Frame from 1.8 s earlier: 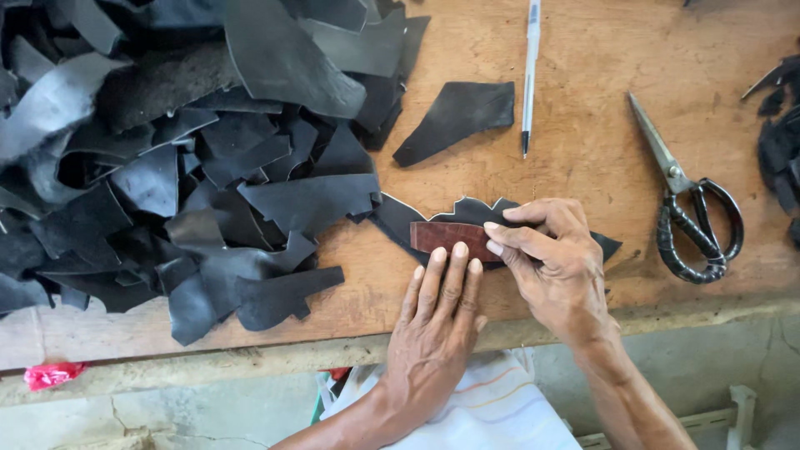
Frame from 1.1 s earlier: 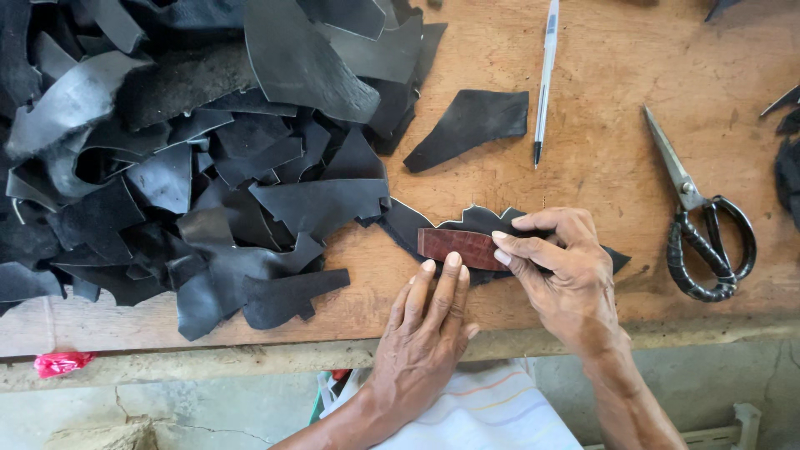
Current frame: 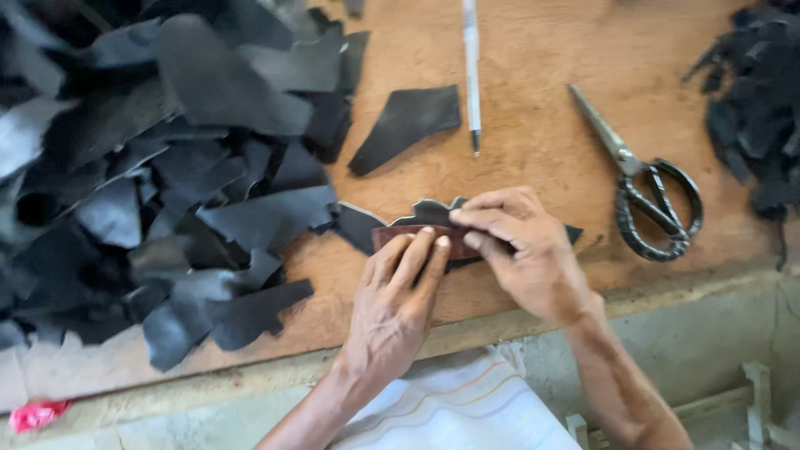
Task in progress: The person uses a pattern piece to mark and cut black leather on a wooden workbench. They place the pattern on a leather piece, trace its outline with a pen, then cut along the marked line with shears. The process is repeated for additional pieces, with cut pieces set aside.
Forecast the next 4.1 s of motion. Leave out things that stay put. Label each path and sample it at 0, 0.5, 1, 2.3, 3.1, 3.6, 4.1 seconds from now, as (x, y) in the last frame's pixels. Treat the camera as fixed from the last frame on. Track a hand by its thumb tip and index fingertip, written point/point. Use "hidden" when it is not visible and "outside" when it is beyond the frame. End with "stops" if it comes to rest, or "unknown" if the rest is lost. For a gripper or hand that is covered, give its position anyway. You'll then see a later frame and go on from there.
white ballpoint pen: (472, 72) (472, 72) (472, 72) (473, 158) (492, 177) (427, 189) (393, 226)
left hand: (424, 289)/(442, 237) (423, 293)/(474, 241) (449, 296)/(498, 238) (499, 309)/(494, 250) (499, 311)/(483, 252) (491, 319)/(480, 257) (490, 322)/(475, 262)
right hand: (472, 235)/(463, 217) (616, 210)/(612, 198) (534, 254)/(573, 193) (481, 201)/(490, 185) (429, 204)/(422, 201) (372, 241)/(378, 229) (351, 265)/(359, 244)

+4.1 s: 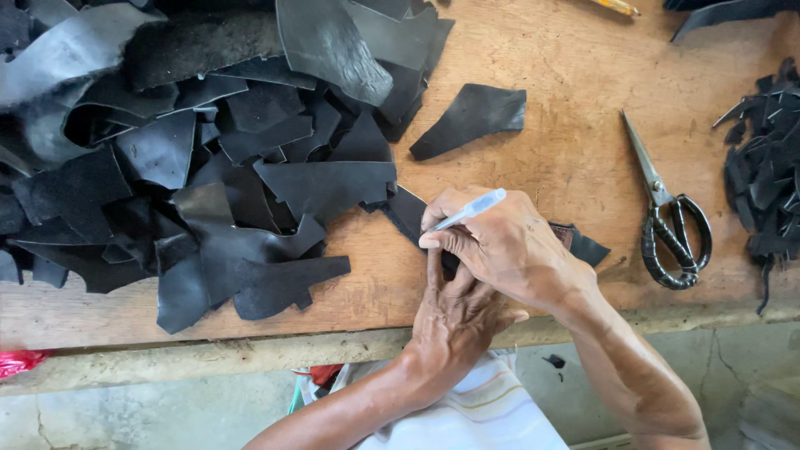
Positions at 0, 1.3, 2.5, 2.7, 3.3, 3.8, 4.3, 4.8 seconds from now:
white ballpoint pen: (462, 212) (488, 198) (501, 200) (503, 198) (559, 206) (566, 213) (499, 198) (578, 219)
left hand: (519, 324)/(509, 264) (517, 320)/(515, 265) (521, 314)/(519, 257) (521, 311)/(520, 256) (521, 311)/(530, 250) (530, 309)/(532, 248) (519, 317)/(517, 260) (530, 310)/(535, 247)
right hand: (424, 243)/(432, 224) (446, 220)/(444, 206) (470, 220)/(468, 203) (462, 219)/(460, 201) (503, 225)/(502, 212) (527, 230)/(525, 217) (477, 219)/(477, 206) (532, 234)/(533, 217)

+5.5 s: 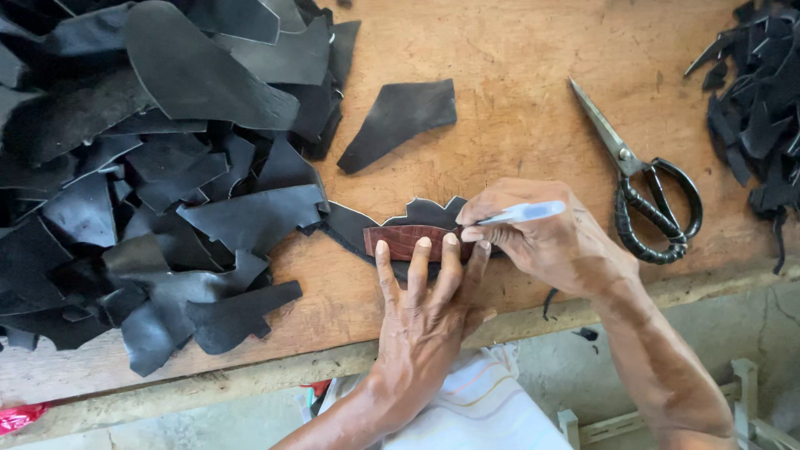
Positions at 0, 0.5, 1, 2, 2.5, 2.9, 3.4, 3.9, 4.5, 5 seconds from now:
white ballpoint pen: (512, 215) (513, 212) (547, 202) (569, 210) (614, 214) (608, 223) (618, 223) (626, 254) (554, 285) (599, 266)
left hand: (489, 311)/(482, 246) (490, 309)/(483, 245) (494, 309)/(486, 242) (507, 300)/(512, 231) (507, 305)/(515, 235) (472, 292)/(513, 233) (469, 284)/(514, 234) (485, 247)/(512, 237) (478, 256)/(503, 254) (455, 250)/(519, 241)
right hand: (474, 234)/(473, 218) (481, 228)/(481, 213) (497, 223)/(495, 209) (525, 224)/(527, 209) (562, 228)/(565, 214) (559, 240)/(561, 228) (563, 245)/(571, 230) (544, 264)/(555, 251) (498, 283)/(507, 271) (526, 270)/(531, 256)

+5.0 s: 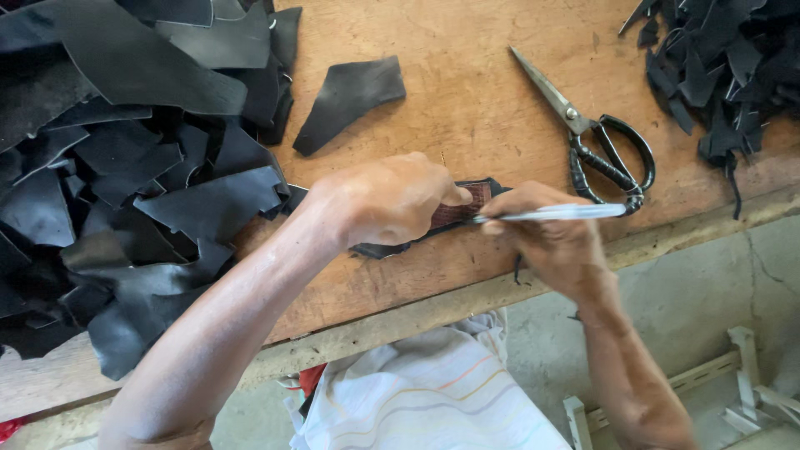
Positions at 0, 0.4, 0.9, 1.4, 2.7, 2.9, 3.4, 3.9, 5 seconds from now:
brown textured pattern piece: (455, 210) (455, 210) (455, 210) (455, 210) (437, 212) (432, 214) (573, 100) (556, 68) (556, 68)
white ballpoint pen: (550, 214) (499, 234) (422, 262) (417, 264) (450, 192) (448, 196) (741, 22) (521, 178) (454, 216)
left hand: (410, 214)/(474, 201) (419, 213)/(467, 213) (401, 205)/(465, 199) (402, 208)/(455, 222) (400, 242)/(427, 191) (405, 241)/(422, 172) (403, 244)/(420, 175) (399, 245)/(416, 192) (395, 244)/(408, 189)
right hand: (484, 228)/(487, 214) (446, 243)/(448, 225) (382, 249)/(371, 235) (373, 248)/(356, 237) (454, 239)/(462, 184) (460, 233)/(468, 184) (665, 115)/(682, 91) (451, 191)/(456, 181) (412, 222)/(419, 210)

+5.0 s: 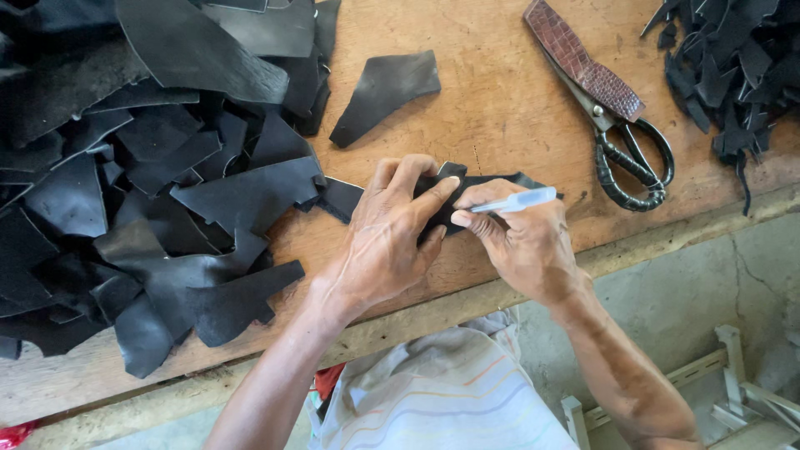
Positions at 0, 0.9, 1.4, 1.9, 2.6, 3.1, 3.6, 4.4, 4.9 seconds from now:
white ballpoint pen: (506, 204) (530, 175) (545, 158) (538, 163) (503, 222) (478, 33) (437, 38) stops
black-handled shears: (606, 122) (606, 122) (606, 122) (606, 122) (606, 122) (606, 122) (606, 122) (632, 160) (666, 197)
black leather piece with jagged pale edge: (341, 200) (341, 200) (341, 200) (341, 200) (341, 200) (403, 184) (394, 175) stops
smooth black leather strip: (481, 186) (481, 186) (481, 186) (481, 186) (481, 186) (481, 186) (518, 191) (554, 217) (496, 168)
left hand: (437, 235)/(454, 180) (438, 234)/(454, 178) (436, 235)/(453, 175) (437, 234)/(454, 174) (444, 230)/(455, 175) (431, 234)/(425, 154) (474, 224)/(464, 168) (515, 267)/(537, 237) (498, 172)/(500, 150)
right hand: (458, 211)/(464, 200) (464, 191)/(473, 179) (472, 172)/(482, 162) (470, 174)/(479, 166) (452, 229)/(461, 217) (474, 81)/(495, 68) (619, 169)/(655, 133) (649, 202)/(639, 177) (625, 252)/(626, 231)

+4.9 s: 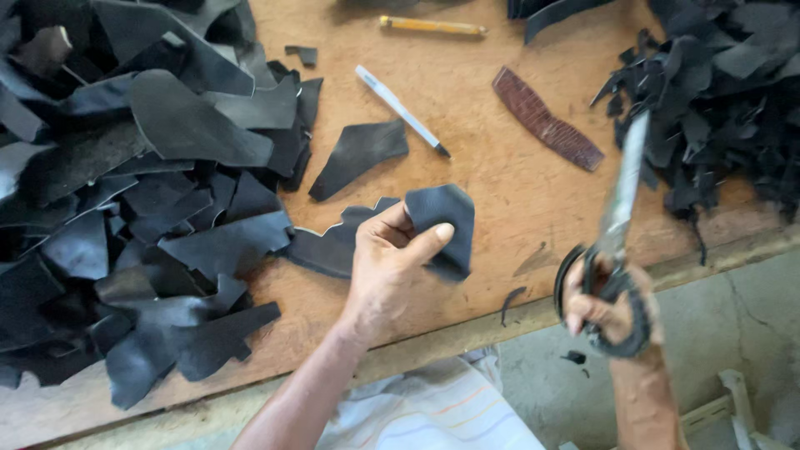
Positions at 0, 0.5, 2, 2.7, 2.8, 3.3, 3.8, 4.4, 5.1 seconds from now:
black-handled shears: (612, 250) (535, 310) (516, 304) (512, 307) (511, 307) (510, 300) (508, 300) (518, 332) (523, 303)
smooth black leather strip: (444, 228) (471, 247) (461, 234) (458, 234) (459, 232) (462, 245) (458, 245) (454, 195) (483, 197)
left hand: (445, 231)/(448, 212) (486, 239)/(494, 222) (475, 219)/(482, 212) (476, 217)/(483, 215) (473, 206)/(480, 212) (476, 221)/(484, 230) (474, 220)/(484, 225) (444, 189)/(430, 189) (463, 227)/(461, 192)
right hand: (575, 301)/(577, 281) (528, 371)/(527, 339) (501, 338)/(512, 337) (497, 339)/(515, 346) (497, 341)/(512, 346) (494, 329)/(505, 326) (492, 323)/(512, 333) (523, 402)/(495, 360) (509, 356)/(486, 327)

